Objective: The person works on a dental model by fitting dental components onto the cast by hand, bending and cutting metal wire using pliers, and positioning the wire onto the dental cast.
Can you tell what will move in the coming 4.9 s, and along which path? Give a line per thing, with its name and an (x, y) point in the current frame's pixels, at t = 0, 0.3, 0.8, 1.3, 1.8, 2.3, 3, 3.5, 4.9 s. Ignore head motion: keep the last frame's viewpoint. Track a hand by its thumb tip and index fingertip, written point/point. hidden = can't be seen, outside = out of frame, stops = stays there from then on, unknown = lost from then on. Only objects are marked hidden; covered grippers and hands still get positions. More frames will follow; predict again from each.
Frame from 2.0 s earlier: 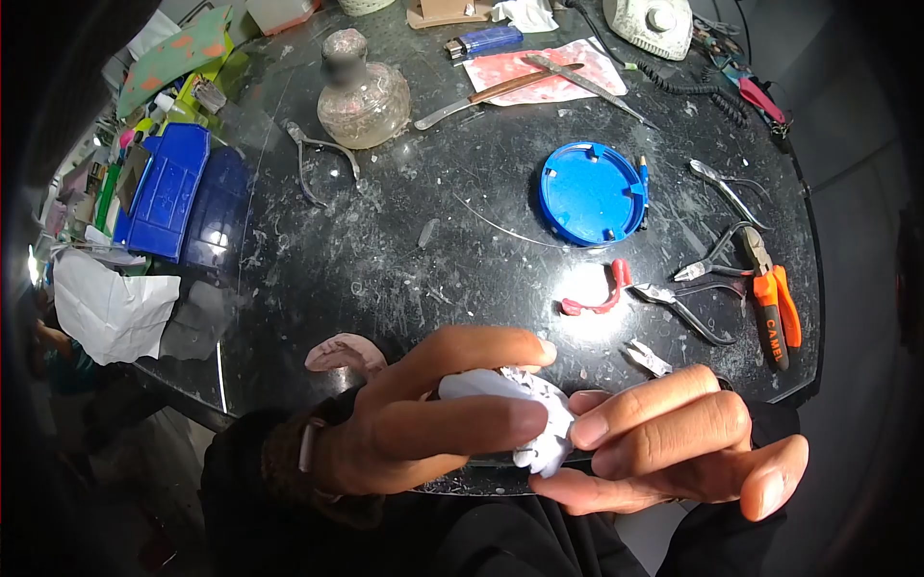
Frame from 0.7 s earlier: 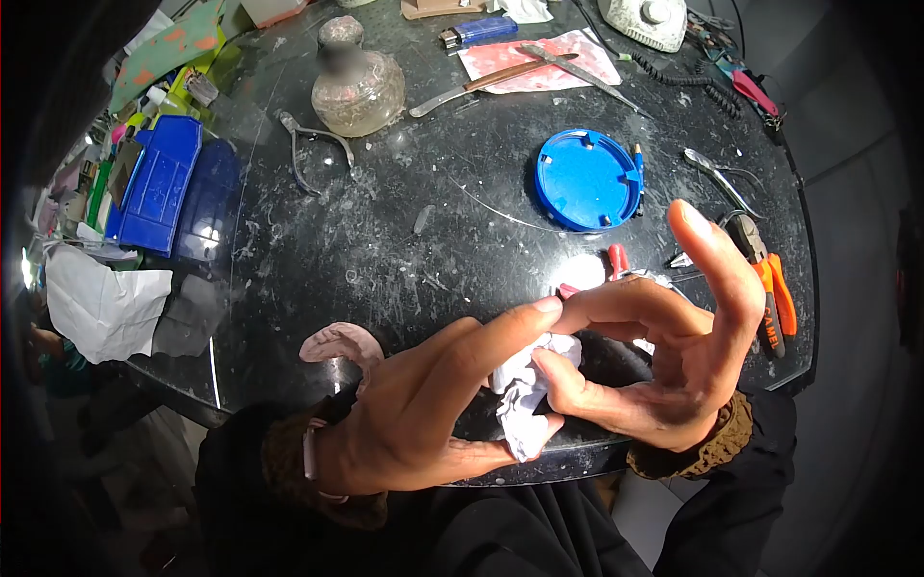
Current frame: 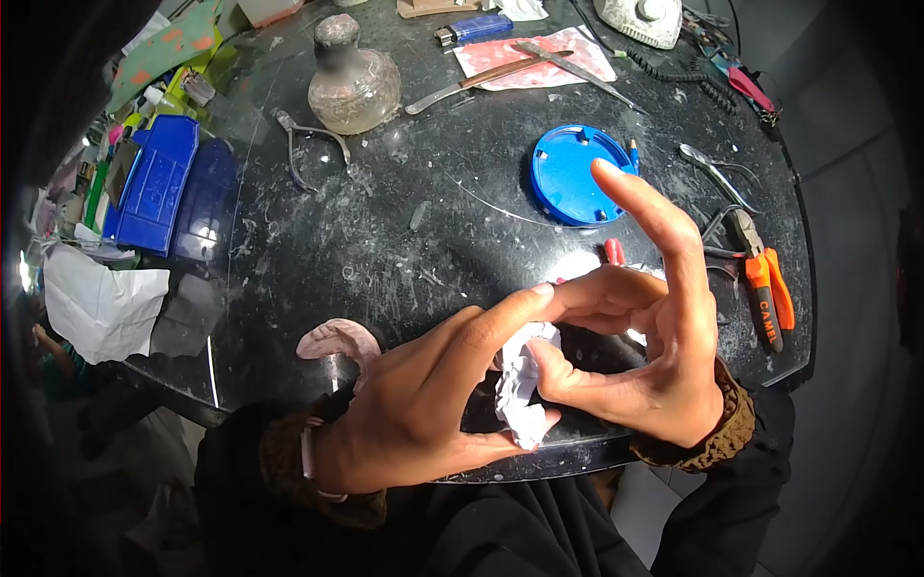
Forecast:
white dental cast: (523, 375) (521, 360) stops
small steel wire-bending pliers: (641, 340) (641, 340) (641, 340) (661, 351) (671, 356) (633, 477) (617, 505) (584, 547) (583, 552)
short bent metal wire: hidden (543, 302) (551, 321) (528, 369) (563, 433) (590, 483) (567, 524) outside outside
left hand: (543, 419)/(543, 294) (542, 418)/(527, 281) (540, 428)/(499, 291) (520, 383)/(517, 364) (480, 365)/(478, 351) (570, 542)/(540, 543) (561, 576)/(485, 553) outside outside
right hand: (537, 360)/(601, 163) (564, 322)/(648, 133) (560, 349)/(706, 114) (558, 391)/(728, 291) (666, 397)/(697, 384) (591, 493)/(632, 481) (574, 515)/(608, 500) (566, 552)/(598, 522) (602, 532)/(649, 513)

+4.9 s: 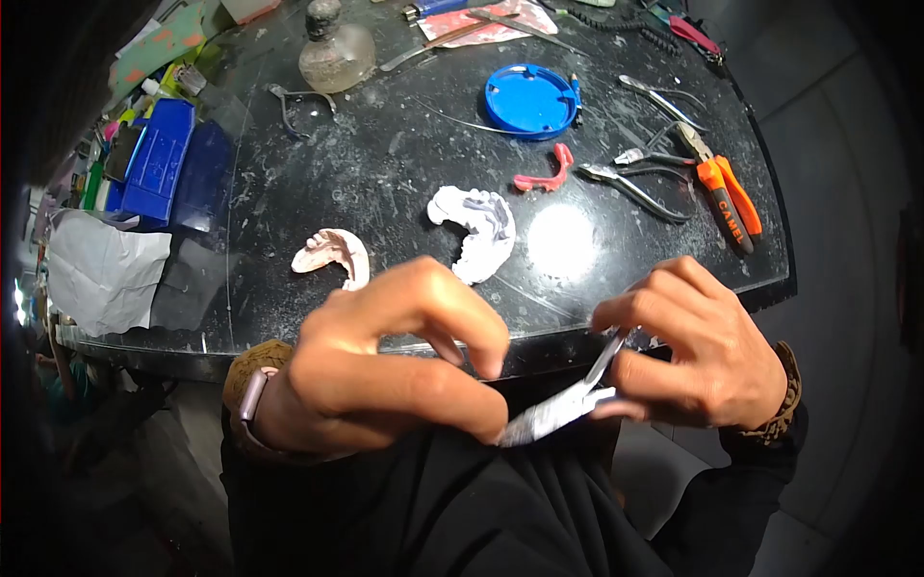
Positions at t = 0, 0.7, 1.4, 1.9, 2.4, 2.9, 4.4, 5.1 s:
white dental cast: (479, 226) (479, 226) (479, 226) (476, 211) (483, 192) (484, 193) (480, 190) (485, 200)
small steel wire-bending pliers: (575, 400) (650, 252) hidden hidden hidden hidden hidden hidden
short bent metal wire: (500, 441) (544, 389) hidden hidden hidden hidden hidden hidden
left hand: (484, 426)/(480, 431) (497, 393)/(516, 399) (492, 286)/(450, 142) (493, 263)/(472, 141) (510, 277)/(483, 173) (507, 280)/(504, 174) (521, 275)/(507, 180) (514, 265)/(505, 192)
right hand: (595, 397)/(638, 366) (569, 411)/(561, 387) (505, 195)/(538, 165) (498, 195)/(510, 164) (511, 226)/(529, 171) (531, 240)/(529, 160) (533, 210)/(518, 166) (516, 245)/(517, 126)

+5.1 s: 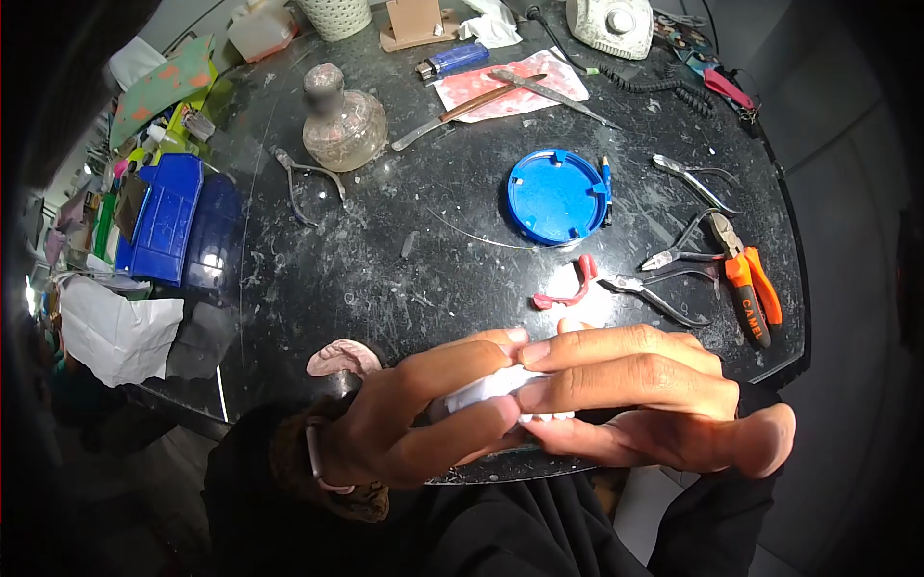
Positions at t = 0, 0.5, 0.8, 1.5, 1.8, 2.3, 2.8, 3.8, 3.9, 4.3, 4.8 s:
white dental cast: (498, 389) (498, 408) (501, 407) (503, 396) (500, 388) (513, 385) (493, 384) (501, 369) (503, 367) (501, 372) (510, 371)
left hand: (524, 425)/(518, 399) (506, 428)/(515, 426) (512, 425)/(496, 423) (509, 421)/(489, 401) (495, 421)/(486, 403) (506, 389)/(495, 350) (488, 417)/(470, 272) (499, 392)/(474, 290) (513, 394)/(479, 327) (498, 399)/(466, 356) (503, 409)/(479, 341)
right hand: (526, 426)/(536, 367) (533, 443)/(556, 415) (529, 441)/(556, 414) (533, 431)/(828, 283) (548, 428)/(840, 248) (542, 453)/(850, 254) (522, 438)/(795, 201) (539, 432)/(816, 221) (545, 439)/(833, 244) (545, 447)/(837, 293) (506, 434)/(779, 306)

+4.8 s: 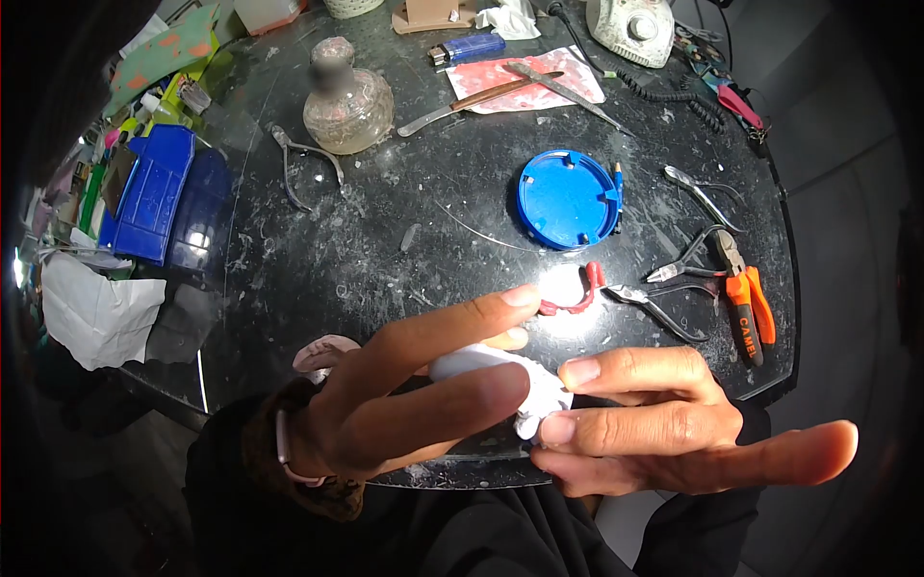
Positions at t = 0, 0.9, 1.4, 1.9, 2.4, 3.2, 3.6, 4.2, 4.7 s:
white dental cast: (528, 389) (528, 391) (511, 381) (525, 388) (508, 385) (504, 374) (503, 371) (506, 370) (498, 369)
left hand: (507, 421)/(514, 365) (517, 410)/(511, 359) (511, 408)/(515, 371) (523, 432)/(527, 357) (525, 430)/(514, 343) (513, 444)/(487, 336) (517, 437)/(485, 333) (518, 419)/(511, 359) (517, 420)/(529, 378)
right hand: (510, 448)/(811, 344) (543, 466)/(869, 345) (540, 462)/(840, 359) (528, 414)/(756, 299) (512, 410)/(601, 351) (516, 388)/(559, 354) (519, 407)/(559, 365) (523, 396)/(563, 354) (521, 410)/(562, 371)

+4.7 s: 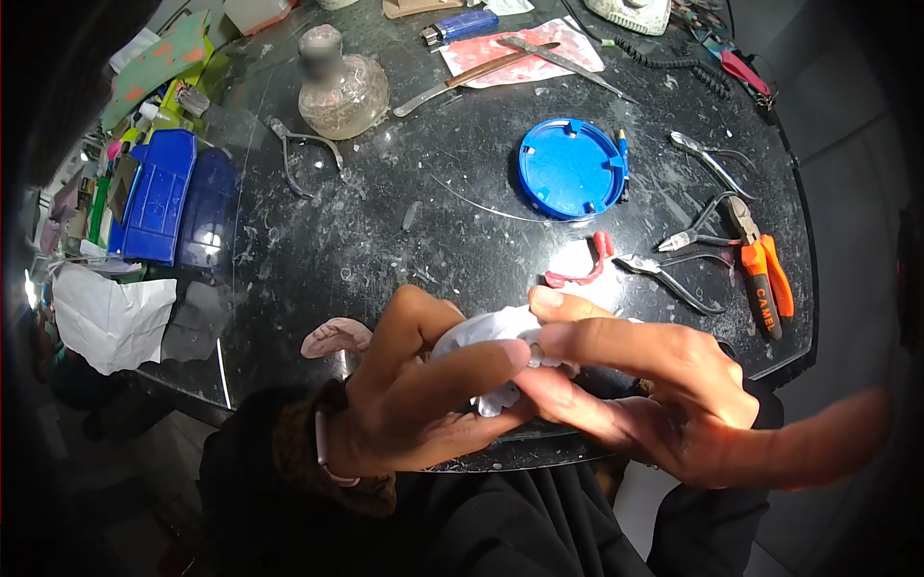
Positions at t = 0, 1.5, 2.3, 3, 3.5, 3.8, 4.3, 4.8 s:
white dental cast: (498, 343) (493, 351) (500, 339) (503, 337) (506, 331) (499, 322) (506, 320) (510, 319)
left hand: (525, 398)/(528, 350) (536, 401)/(532, 356) (518, 381)/(506, 305) (499, 385)/(504, 303) (519, 369)/(522, 285) (514, 358)/(519, 259) (522, 371)/(518, 251) (530, 369)/(523, 230)
right hand: (522, 386)/(563, 342) (528, 390)/(580, 329) (558, 318)/(652, 216) (553, 310)/(667, 189) (544, 328)/(706, 218) (529, 305)/(607, 153) (519, 303)/(611, 127) (528, 299)/(588, 123)

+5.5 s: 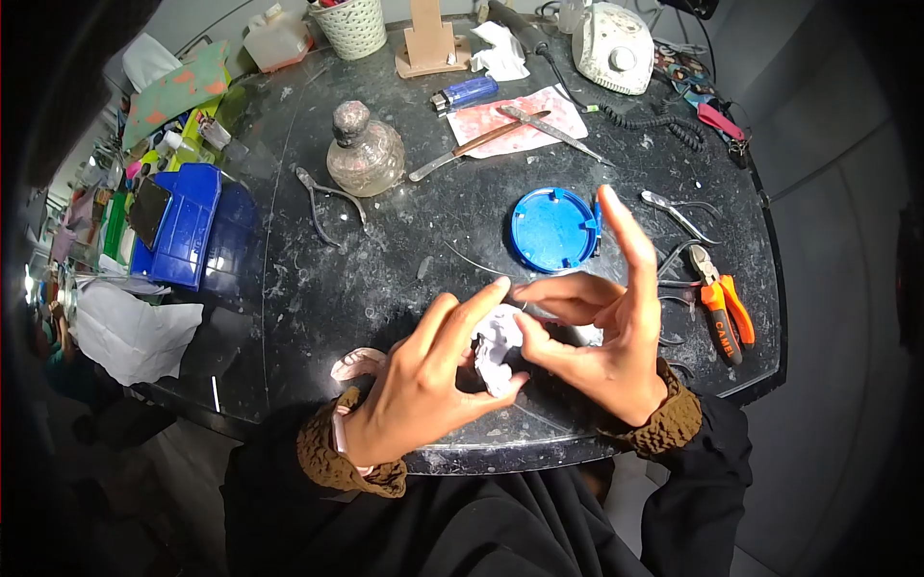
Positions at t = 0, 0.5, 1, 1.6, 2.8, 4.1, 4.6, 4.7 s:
white dental cast: (497, 343) (444, 307) stops
small steel wire-bending pliers: (606, 338) (606, 338) (606, 338) (631, 368) (518, 485) (542, 475) (579, 399) (581, 393)
short bent metal wire: hidden hidden (527, 475) (506, 527) (501, 470) (541, 491) hidden hidden
left hand: (510, 380)/(498, 281) (464, 347)/(436, 279) (493, 462)/(524, 461) (500, 548)/(482, 519) (494, 508)/(487, 495) (547, 496)/(515, 487) (456, 483)/(462, 487) (459, 483)/(469, 488)
right hand: (524, 324)/(597, 194) (527, 351)/(609, 268) (551, 481)/(602, 298) (640, 395)/(654, 387) (515, 510)/(508, 506) (505, 492)/(514, 492) (580, 428)/(592, 410) (575, 433)/(592, 403)

